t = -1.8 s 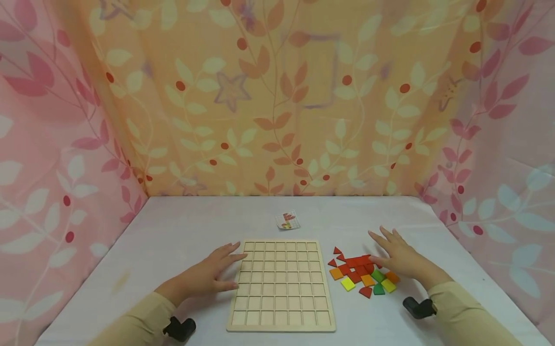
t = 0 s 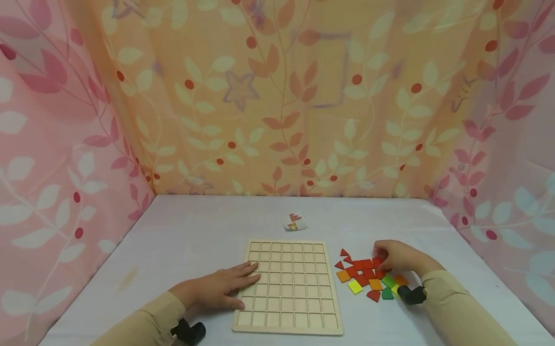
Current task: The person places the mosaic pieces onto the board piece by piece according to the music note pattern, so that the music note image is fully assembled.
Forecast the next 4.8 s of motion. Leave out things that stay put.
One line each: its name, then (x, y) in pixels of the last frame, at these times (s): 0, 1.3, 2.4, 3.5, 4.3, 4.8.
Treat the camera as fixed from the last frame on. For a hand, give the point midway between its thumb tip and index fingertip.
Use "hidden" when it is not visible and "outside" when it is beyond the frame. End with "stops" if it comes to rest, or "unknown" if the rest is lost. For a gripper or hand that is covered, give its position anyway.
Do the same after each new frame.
red square tile: (376, 261) (314, 236) (286, 245) stops
right hand: (378, 268) (315, 238) (286, 243) (298, 238) (339, 247) (342, 254)

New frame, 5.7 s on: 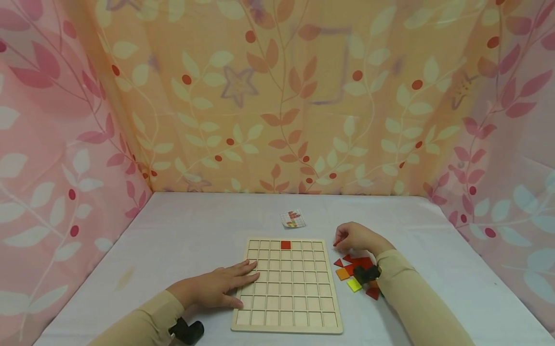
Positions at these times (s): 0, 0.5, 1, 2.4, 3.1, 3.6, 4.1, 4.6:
red triangle tile: (336, 243) (314, 238) (296, 243) stops
right hand: (336, 248) (313, 240) (295, 245) (299, 243) (337, 245) (359, 260) (366, 265) (367, 264)

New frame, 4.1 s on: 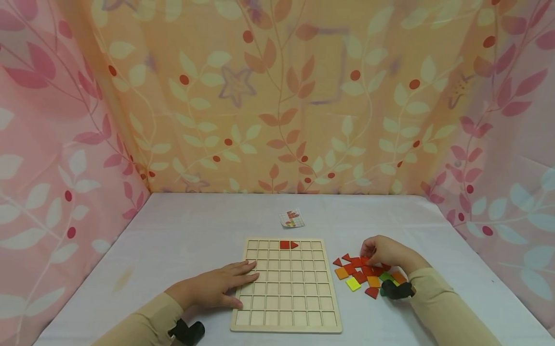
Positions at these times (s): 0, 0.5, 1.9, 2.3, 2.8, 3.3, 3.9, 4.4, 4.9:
red square tile: (365, 260) (366, 260) (298, 246) (288, 250) (285, 253) stops
right hand: (365, 264) (365, 263) (298, 246) (288, 249) (285, 253) (284, 253) (298, 246) (325, 245) (349, 256)

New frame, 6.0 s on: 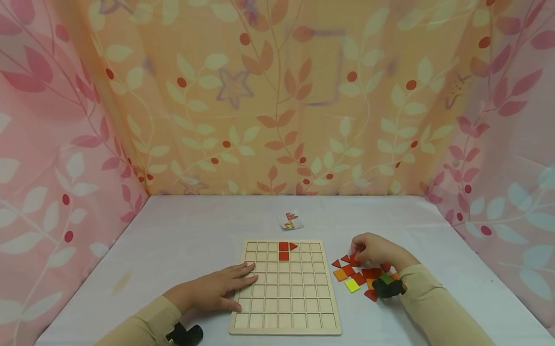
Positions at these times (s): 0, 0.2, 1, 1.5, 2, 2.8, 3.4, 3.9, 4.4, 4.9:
red square tile: (355, 259) (350, 256) (304, 251) (295, 254) stops
red triangle tile: (336, 263) (336, 263) (336, 263) (336, 263) (336, 263) (336, 263) (336, 263) (335, 263) (335, 264) (318, 254)
right hand: (354, 260) (349, 254) (304, 250) (295, 253) (294, 254) (304, 249) (332, 256) (336, 265) (335, 266) (318, 254)

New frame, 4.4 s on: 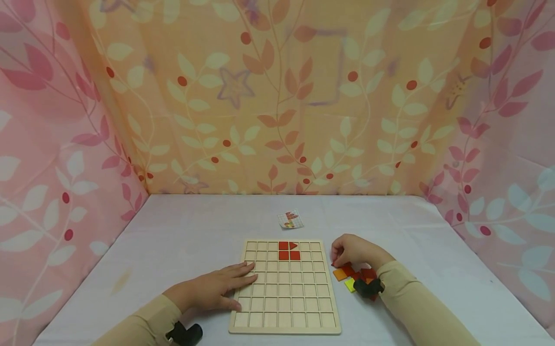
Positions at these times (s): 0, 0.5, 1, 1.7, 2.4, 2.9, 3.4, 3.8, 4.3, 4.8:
red triangle tile: (335, 263) (318, 254) (306, 255) stops
red square tile: (349, 270) (349, 270) (349, 270) (349, 270) (349, 270) (349, 270) (349, 270) (351, 268) (346, 262) (313, 255)
right hand: (334, 265) (318, 254) (305, 254) (305, 257) (328, 255) (347, 268) (348, 273) (350, 271) (345, 262) (313, 254)

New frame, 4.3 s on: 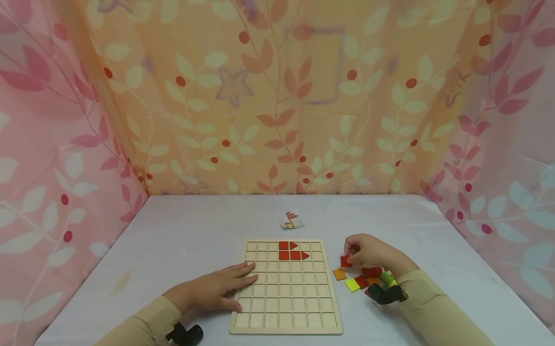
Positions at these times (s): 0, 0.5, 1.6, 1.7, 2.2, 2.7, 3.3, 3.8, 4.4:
red square tile: (346, 261) (313, 254) (285, 265) stops
right hand: (345, 262) (313, 254) (285, 263) (285, 263) (287, 264) (300, 255) (344, 255) (366, 270) (369, 274)

